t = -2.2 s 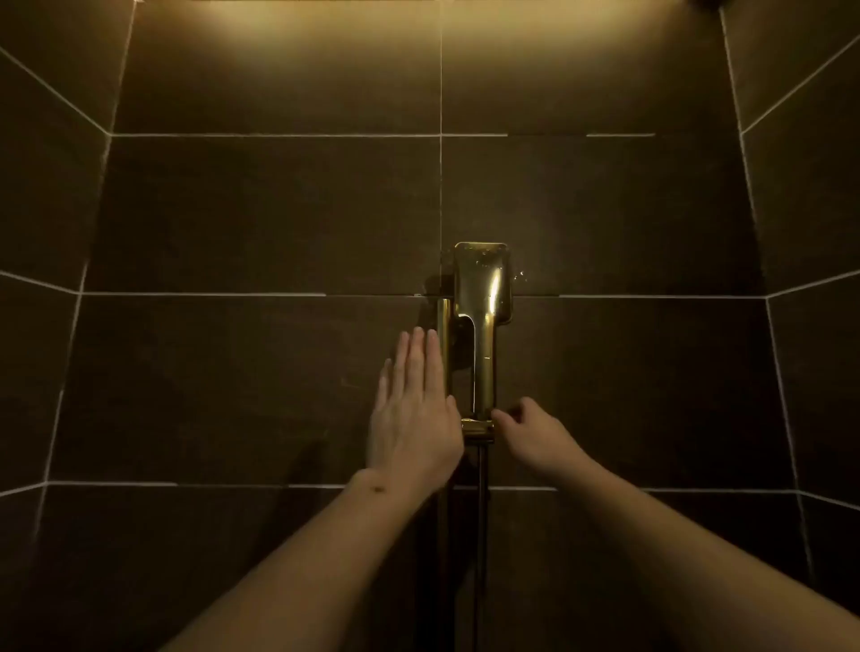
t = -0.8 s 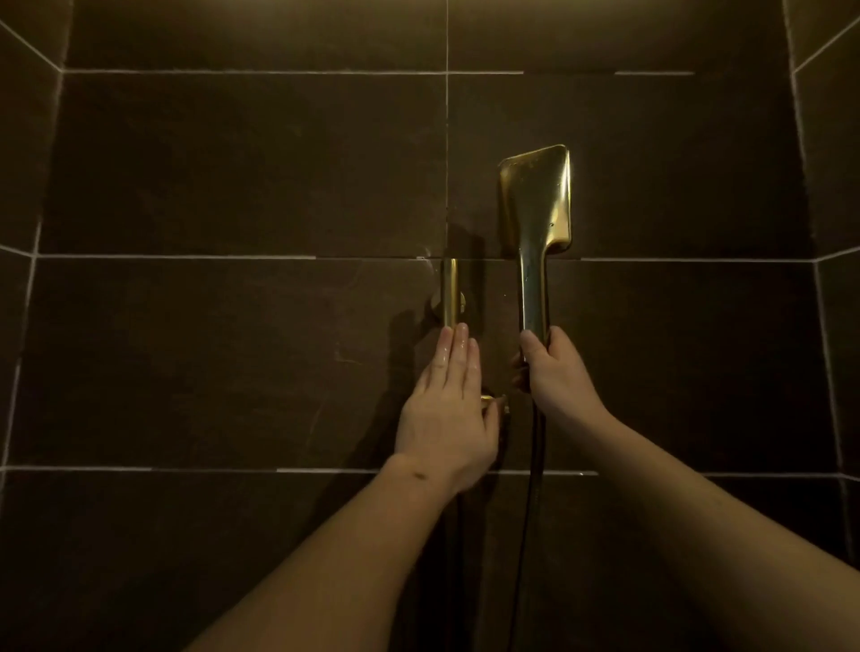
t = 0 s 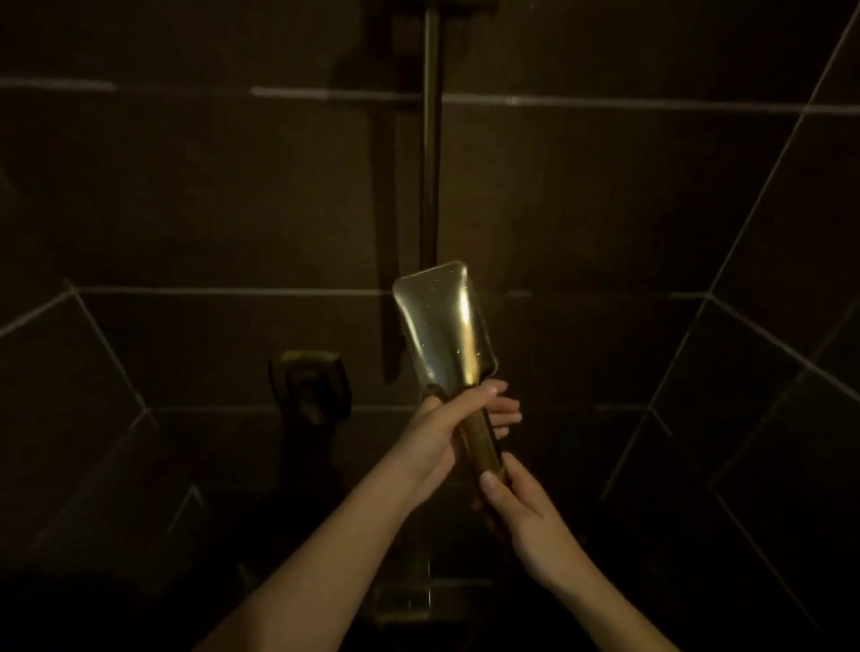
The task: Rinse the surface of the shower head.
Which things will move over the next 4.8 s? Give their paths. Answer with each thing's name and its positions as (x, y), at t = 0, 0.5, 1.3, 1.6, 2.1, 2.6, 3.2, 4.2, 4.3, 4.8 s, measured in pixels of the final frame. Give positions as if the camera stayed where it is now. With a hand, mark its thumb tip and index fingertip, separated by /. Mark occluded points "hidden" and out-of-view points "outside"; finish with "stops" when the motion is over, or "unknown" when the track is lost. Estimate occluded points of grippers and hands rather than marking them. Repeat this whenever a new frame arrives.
gold handheld shower head: (456, 363) (365, 534) (359, 568) (368, 542) (381, 511) (430, 498) (428, 482) (430, 486) (420, 491) (423, 486)
flexible metal shower hose: (505, 544) outside outside outside (347, 621) outside outside (326, 610) (329, 611) outside
left hand: (492, 391)/(502, 393) (413, 529)/(390, 573) (418, 554)/(424, 572) (433, 542)/(429, 566) (447, 517)/(431, 561) (462, 504)/(455, 556) (456, 509)/(474, 516) (472, 508)/(475, 501) (466, 505)/(470, 529) (444, 509)/(473, 510)
right hand: (475, 467)/(460, 468) outside outside outside (451, 651)/outside outside (460, 634)/(462, 630) (447, 635)/(450, 647) (440, 644)/outside (443, 644)/outside

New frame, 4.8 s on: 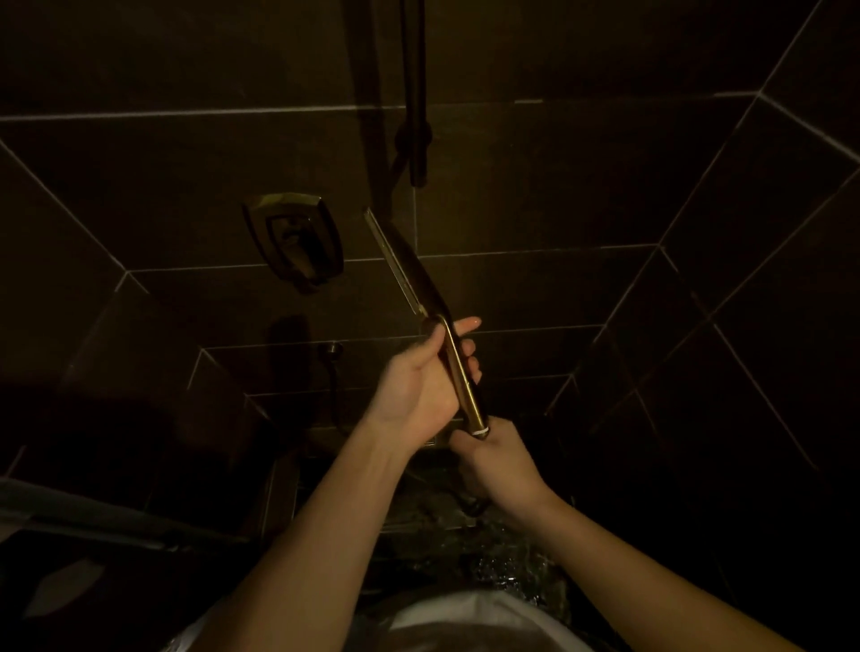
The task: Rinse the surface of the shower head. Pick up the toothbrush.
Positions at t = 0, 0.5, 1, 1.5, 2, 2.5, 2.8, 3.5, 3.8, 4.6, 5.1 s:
gold handheld shower head: (422, 298) (418, 286) (423, 288) (396, 295) (393, 292) (434, 279) (426, 285) (394, 281) (348, 274) (271, 240) (292, 250)
flexible metal shower hose: (464, 508) (438, 531) (422, 464) (336, 413) (335, 412) (342, 411) (426, 501) (413, 470) (432, 477) (485, 479) (510, 460)
left hand: (446, 329)/(475, 331) (451, 319)/(459, 323) (464, 327)/(452, 314) (417, 298)/(457, 298) (452, 320)/(447, 307) (430, 311)/(462, 296) (463, 325)/(459, 311) (447, 312)/(454, 303) (433, 284)/(421, 284) (336, 231)/(343, 264) (352, 260)/(352, 287)
right hand: (448, 441)/(457, 448) (439, 441)/(437, 452) (450, 430)/(450, 439) (457, 416)/(460, 430) (449, 420)/(454, 431) (453, 414)/(451, 426) (446, 424)/(449, 433) (445, 412)/(449, 419) (450, 382)/(447, 381) (454, 379)/(455, 391) (499, 389)/(500, 392)

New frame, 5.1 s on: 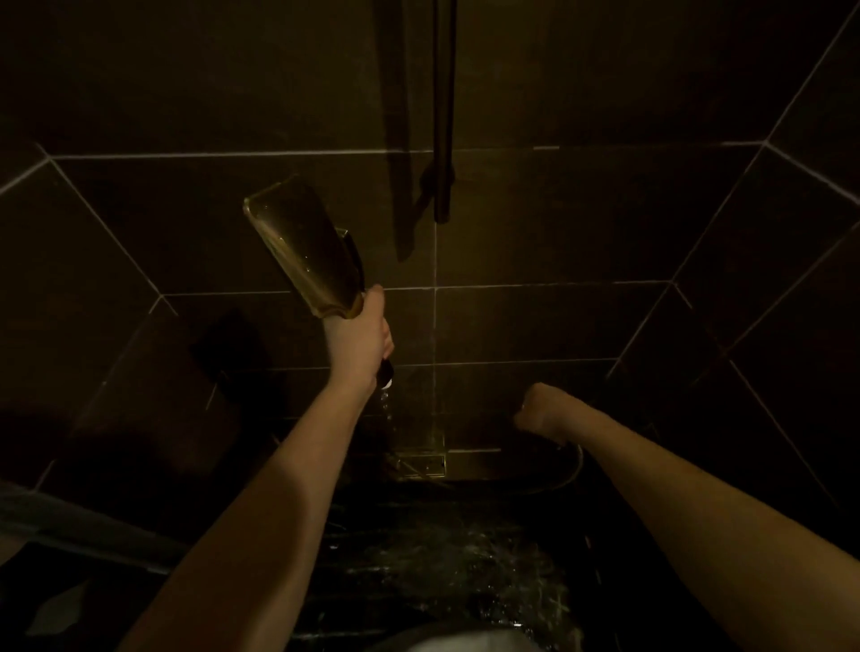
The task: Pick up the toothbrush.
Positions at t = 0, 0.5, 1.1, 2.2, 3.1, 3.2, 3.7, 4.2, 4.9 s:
gold handheld shower head: (327, 280) (345, 290) (343, 274) (385, 66) outside outside outside outside outside
flexible metal shower hose: (527, 491) (516, 496) (515, 480) (526, 304) outside outside outside outside (496, 8)
left hand: (380, 290)/(380, 316) (394, 321)/(388, 336) (380, 297)/(373, 302) (421, 112)/(427, 138) outside outside outside outside outside
right hand: (516, 419)/(517, 421) (530, 408)/(535, 411) (520, 392)/(524, 396) (526, 117)/(527, 135) outside outside outside outside outside

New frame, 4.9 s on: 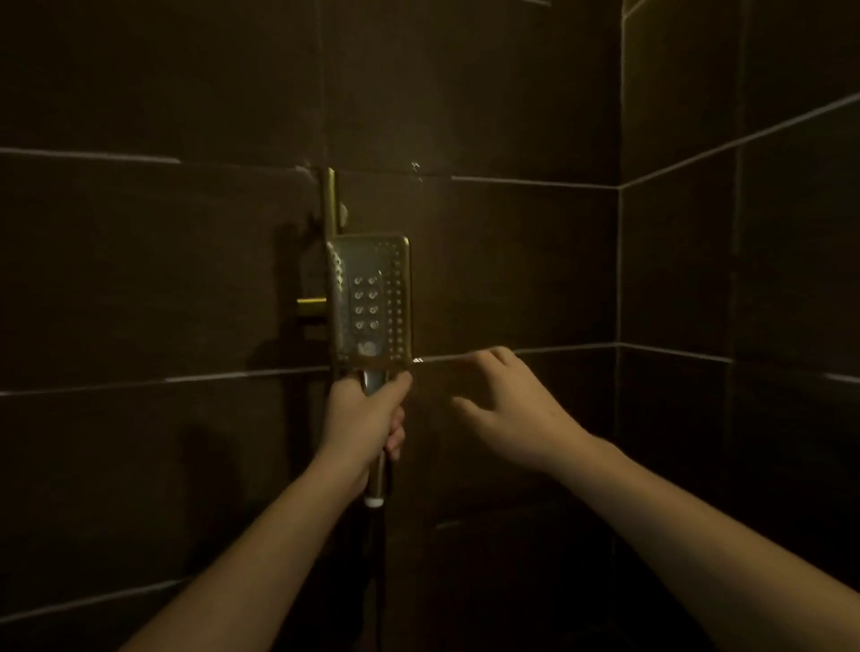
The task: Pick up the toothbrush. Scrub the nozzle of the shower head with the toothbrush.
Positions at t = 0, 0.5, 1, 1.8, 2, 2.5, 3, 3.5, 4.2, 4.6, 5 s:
gold handheld shower head: (371, 343) outside outside outside outside outside outside outside outside outside outside
left hand: (407, 379)/(403, 392) outside outside outside outside outside outside outside outside outside outside
right hand: (447, 397)/(457, 347) outside unknown

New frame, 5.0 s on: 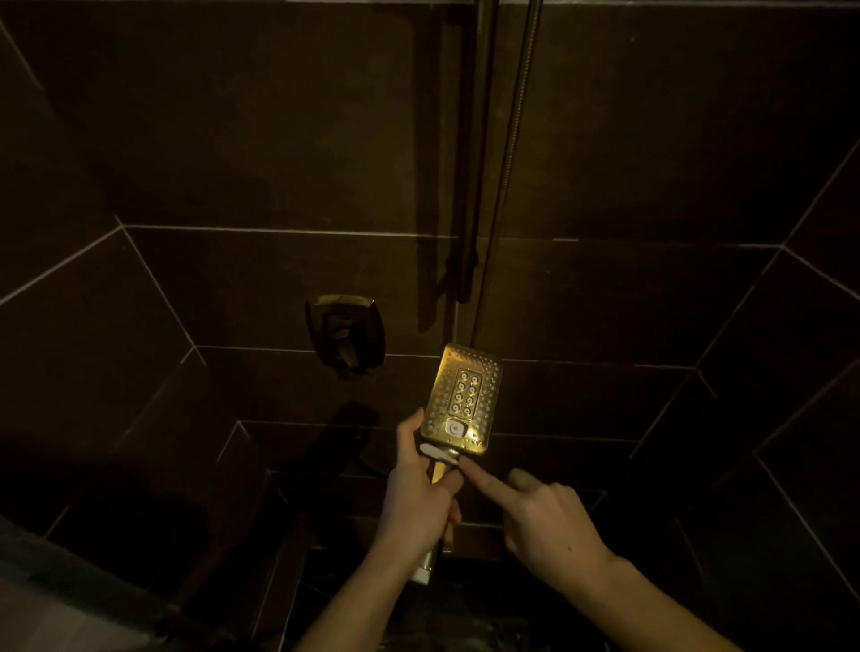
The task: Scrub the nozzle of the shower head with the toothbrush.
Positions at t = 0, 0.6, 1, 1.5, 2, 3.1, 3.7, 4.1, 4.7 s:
gold handheld shower head: (457, 426) (468, 438) (466, 441) (459, 439) (469, 456) (477, 464) (481, 466) (489, 464) (461, 448)
white toothbrush: (466, 464) (485, 451) (468, 469) (467, 471) (478, 475) (515, 461) (528, 420) (505, 410) (468, 425)
left hand: (460, 472)/(432, 407) (466, 485)/(440, 417) (468, 489)/(439, 419) (461, 487)/(431, 416) (471, 506)/(441, 431) (480, 516)/(453, 440) (484, 511)/(454, 435) (490, 511)/(458, 434) (462, 494)/(432, 426)
right hand: (492, 504)/(468, 442) (508, 484)/(488, 428) (497, 488)/(469, 431) (494, 501)/(469, 444) (500, 504)/(476, 448) (536, 499)/(517, 434) (539, 459)/(535, 396) (509, 447)/(504, 382) (480, 463)/(465, 398)

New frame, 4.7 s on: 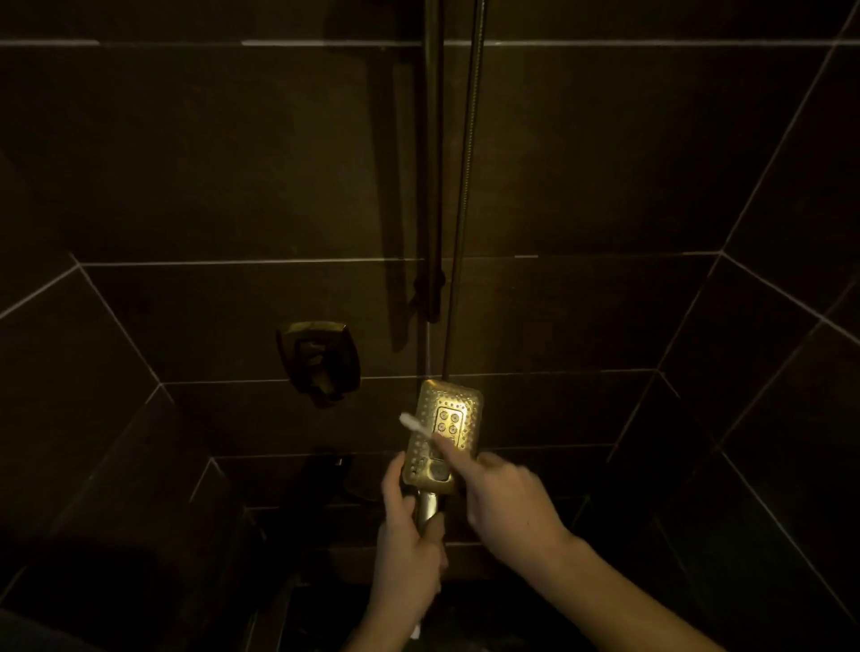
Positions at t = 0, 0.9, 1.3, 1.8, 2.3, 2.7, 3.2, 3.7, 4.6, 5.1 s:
gold handheld shower head: (438, 467) (427, 408) (431, 390) (438, 391) (435, 392) (428, 388) (422, 383) (418, 387) (403, 401) (408, 409)
white toothbrush: (442, 444) (456, 373) (462, 349) (450, 362) (481, 349) (503, 329) (498, 331) (486, 332) (458, 395) (479, 361)
left hand: (441, 513)/(408, 447) (433, 450)/(397, 384) (437, 432)/(396, 366) (443, 432)/(403, 366) (443, 433)/(400, 363) (442, 430)/(397, 362) (435, 425)/(390, 358) (427, 428)/(381, 362) (417, 442)/(372, 379) (431, 452)/(373, 390)
right hand: (456, 480)/(437, 416) (473, 407)/(457, 346) (476, 381)/(460, 320) (473, 395)/(452, 334) (505, 379)/(480, 321) (521, 368)/(501, 310) (514, 369)/(500, 308) (501, 372)/(486, 310) (492, 422)/(455, 366) (507, 396)/(485, 335)

